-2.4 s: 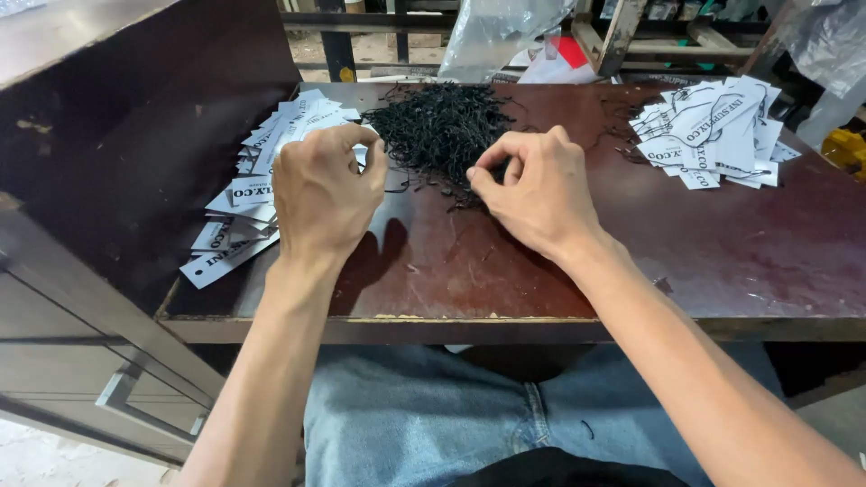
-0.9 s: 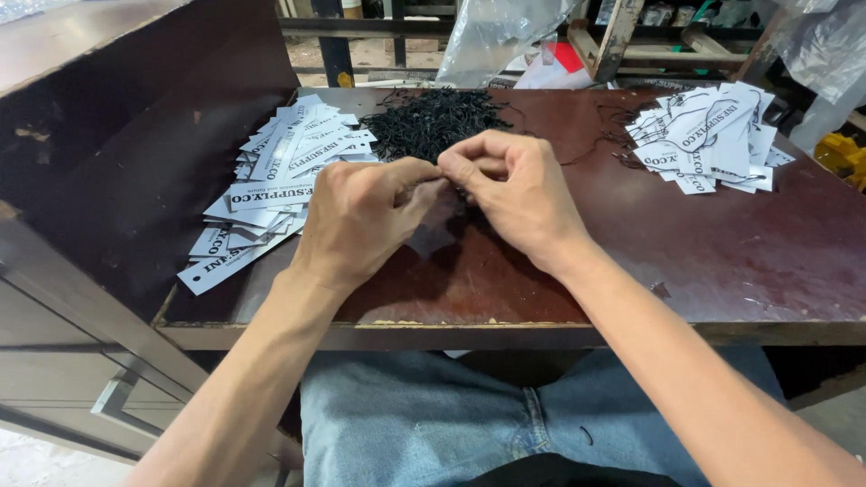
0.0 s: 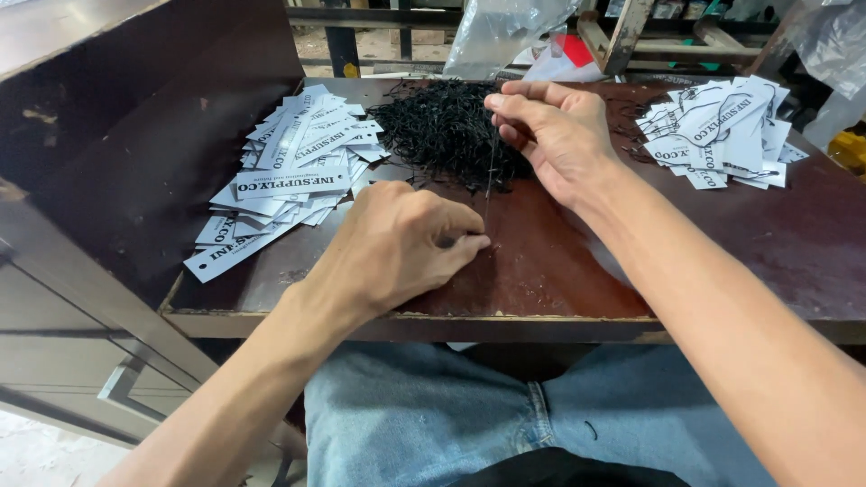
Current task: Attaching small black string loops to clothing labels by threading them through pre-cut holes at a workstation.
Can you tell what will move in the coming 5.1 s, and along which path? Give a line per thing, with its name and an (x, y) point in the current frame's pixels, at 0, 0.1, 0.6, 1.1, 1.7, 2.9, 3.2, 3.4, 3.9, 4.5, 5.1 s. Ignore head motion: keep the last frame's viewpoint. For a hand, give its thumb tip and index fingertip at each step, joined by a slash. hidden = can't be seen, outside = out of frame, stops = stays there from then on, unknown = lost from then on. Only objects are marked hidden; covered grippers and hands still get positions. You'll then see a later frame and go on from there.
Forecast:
white printed clothing label: (292, 181) (292, 181) (292, 181) (292, 181) (292, 181) (399, 158) (436, 171) (436, 180) (438, 184) (437, 183) (442, 173)
small black string loop: (490, 183) (493, 184) (497, 136) (470, 140) (472, 149) (468, 138) (471, 143) hidden hidden hidden hidden
left hand: (482, 237)/(483, 234) (489, 247)/(486, 233) (428, 177)/(416, 177) (489, 162)/(467, 119) (475, 163)/(472, 151) (421, 132)/(415, 126) (459, 126)/(455, 124) (457, 137)/(456, 135) (461, 142)/(455, 141) (446, 148)/(452, 139) (454, 130)/(459, 131)
right hand: (488, 102)/(501, 92) (492, 105)/(505, 97) (499, 111)/(502, 102) (476, 122)/(475, 108) (479, 121)/(480, 117) (462, 146)/(465, 134) (461, 146)/(460, 141) (460, 146)/(457, 144) (454, 156)/(453, 147) (471, 150)/(461, 125) (476, 135)/(465, 115)

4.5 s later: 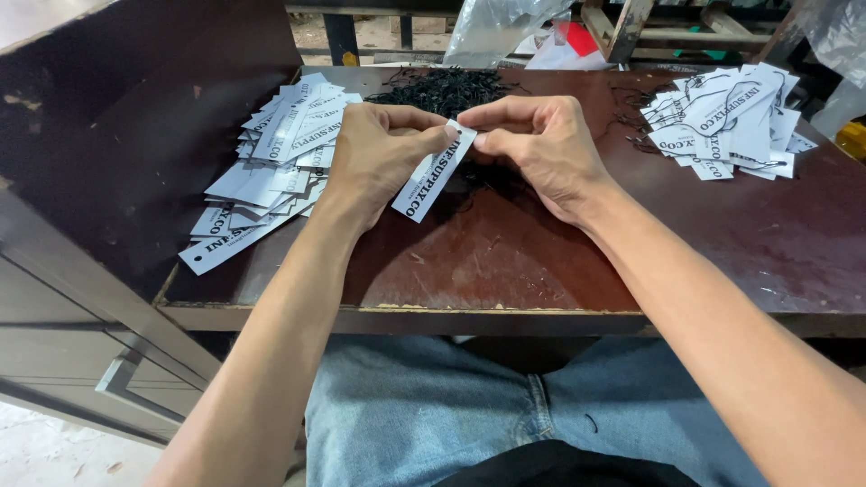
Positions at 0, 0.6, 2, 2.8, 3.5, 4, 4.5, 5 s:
left hand: (446, 136)/(452, 127) (454, 118)/(459, 120) (460, 127)/(458, 124) (460, 125)/(458, 122) (456, 129)/(457, 127) (454, 130)/(456, 127) (448, 127)/(452, 112) (458, 130)/(459, 120)
right hand: (471, 139)/(461, 113) (476, 123)/(465, 103) (467, 134)/(463, 122) (467, 136)/(467, 127) (469, 131)/(489, 106) stops

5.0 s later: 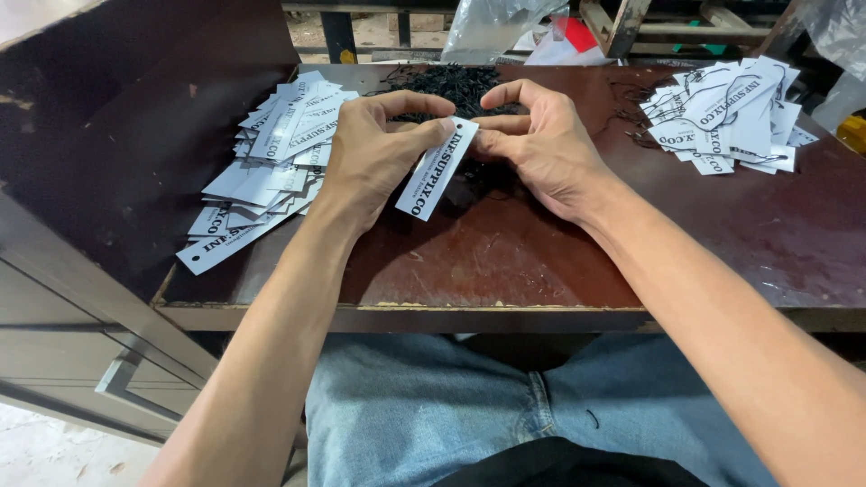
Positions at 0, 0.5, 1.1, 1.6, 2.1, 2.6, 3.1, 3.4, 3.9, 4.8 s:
white printed clothing label: (437, 168) (439, 174) (441, 180) (441, 157) (403, 124) (391, 125) (449, 127) (567, 53) (719, 88) (710, 106)
small black string loop: hidden (459, 132) (454, 133) (451, 112) (383, 82) (371, 85) (424, 94) hidden hidden hidden
left hand: (455, 126)/(457, 117) (456, 132)/(456, 123) (458, 130)/(459, 126) (434, 113)/(441, 113) (380, 86)/(382, 81) (359, 91)/(366, 85) (416, 93)/(405, 98) (414, 92)/(414, 99) (416, 101)/(421, 110) (438, 162)/(447, 157)
right hand: (466, 136)/(484, 107) (474, 131)/(472, 110) (456, 141)/(453, 127) (481, 105)/(476, 98) (530, 75)/(528, 72) (535, 85)/(535, 71) (455, 137)/(457, 138) (577, 75)/(581, 70) (715, 87)/(747, 92) (498, 174)/(491, 170)

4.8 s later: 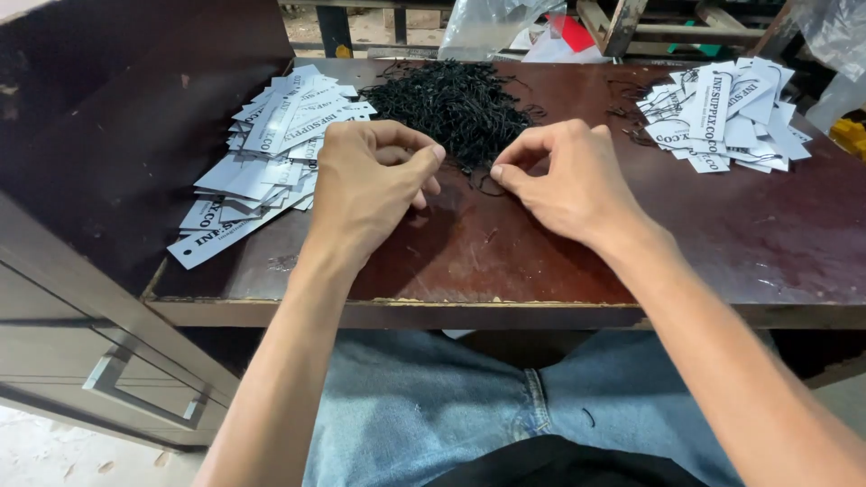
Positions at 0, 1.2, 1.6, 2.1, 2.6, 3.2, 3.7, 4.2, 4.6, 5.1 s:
small black string loop: (490, 184) (408, 135) (405, 163) (404, 166) (371, 140) (400, 149) (411, 144) (464, 144) (442, 153) (444, 155)
left hand: (438, 156)/(447, 152) (402, 107)/(406, 104) (390, 96)/(392, 111) (395, 103)/(397, 114) (353, 84)/(360, 102) (402, 114)/(411, 128) (417, 128)/(427, 143) (331, 116)/(340, 105) (299, 137)/(280, 127) (289, 134)/(281, 107)
right hand: (498, 171)/(491, 167) (481, 179)/(472, 159) (462, 160)/(459, 135) (423, 170)/(418, 172) (458, 149)/(453, 167) (425, 158)/(423, 149) (412, 180)/(415, 174) (447, 148)/(457, 157) (438, 152)/(440, 155) (443, 160)/(441, 153)

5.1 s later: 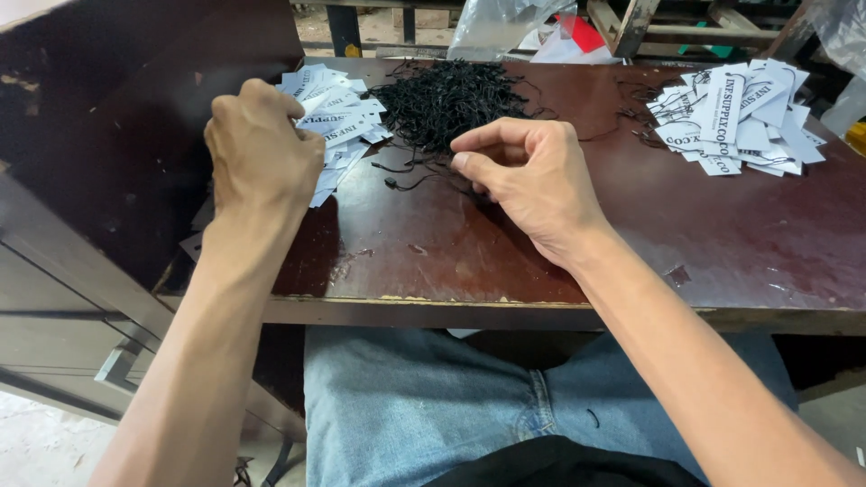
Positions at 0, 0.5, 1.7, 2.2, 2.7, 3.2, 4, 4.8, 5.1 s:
white printed clothing label: (329, 129) (339, 125) (468, 143) (465, 159) (467, 156) (466, 170) (455, 191) (456, 192) (456, 181)
small black string loop: (453, 156) (449, 156) hidden hidden hidden hidden (466, 137) (460, 140) (457, 130)
left hand: (300, 134)/(292, 106) (284, 131)/(299, 99) (487, 163)/(471, 139) (492, 165)/(480, 124) (490, 152)/(484, 113) (501, 159)/(484, 112) (453, 141)/(466, 133) (442, 155)/(453, 125) (435, 150)/(444, 130)
right hand: (453, 161)/(451, 154) (446, 164)/(448, 153) (497, 140)/(476, 148) (495, 127)/(478, 142) (491, 121)/(477, 139) (496, 127)/(476, 135) (472, 120)/(461, 116) (452, 144)/(457, 131) (458, 131)/(463, 123)

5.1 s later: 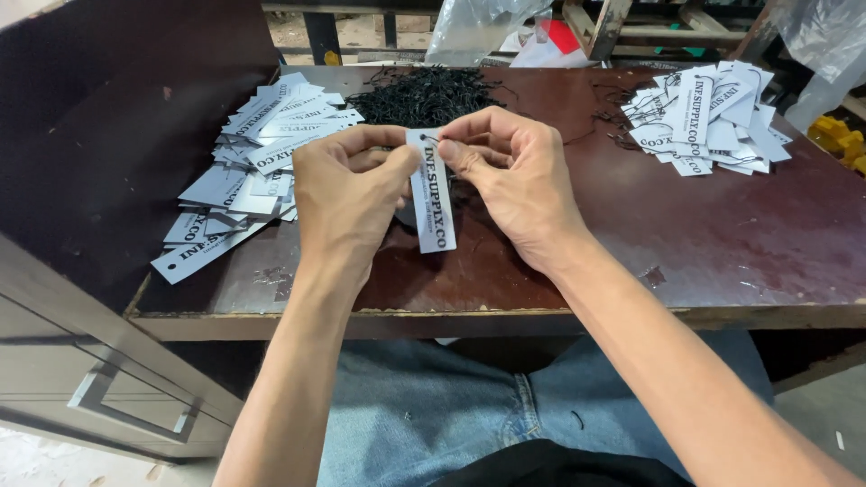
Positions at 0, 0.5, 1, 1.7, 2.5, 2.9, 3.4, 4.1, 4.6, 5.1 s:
white printed clothing label: (432, 191) (388, 140) (350, 136) (386, 148) (435, 83) (646, 36) (646, 88) (659, 94) (670, 98) (670, 98)
small black string loop: (430, 139) (348, 117) (308, 122) (364, 128) hidden hidden hidden hidden hidden hidden
left hand: (409, 161)/(417, 140) (349, 138)/(347, 122) (310, 136)/(304, 124) (353, 129)/(349, 114) (357, 114)/(353, 109) (377, 133)/(383, 127) (377, 142)/(389, 131) (381, 138)/(393, 135) (381, 136)/(395, 138) (407, 145)/(420, 140)
right hand: (431, 141)/(436, 133) (463, 127)/(466, 118) (488, 138)/(486, 133) (435, 165)/(415, 144) (460, 123)/(456, 116) (646, 53)/(654, 52) (656, 99)/(664, 101) (647, 83)/(648, 108) (462, 162)/(456, 172) (461, 153)/(462, 171)

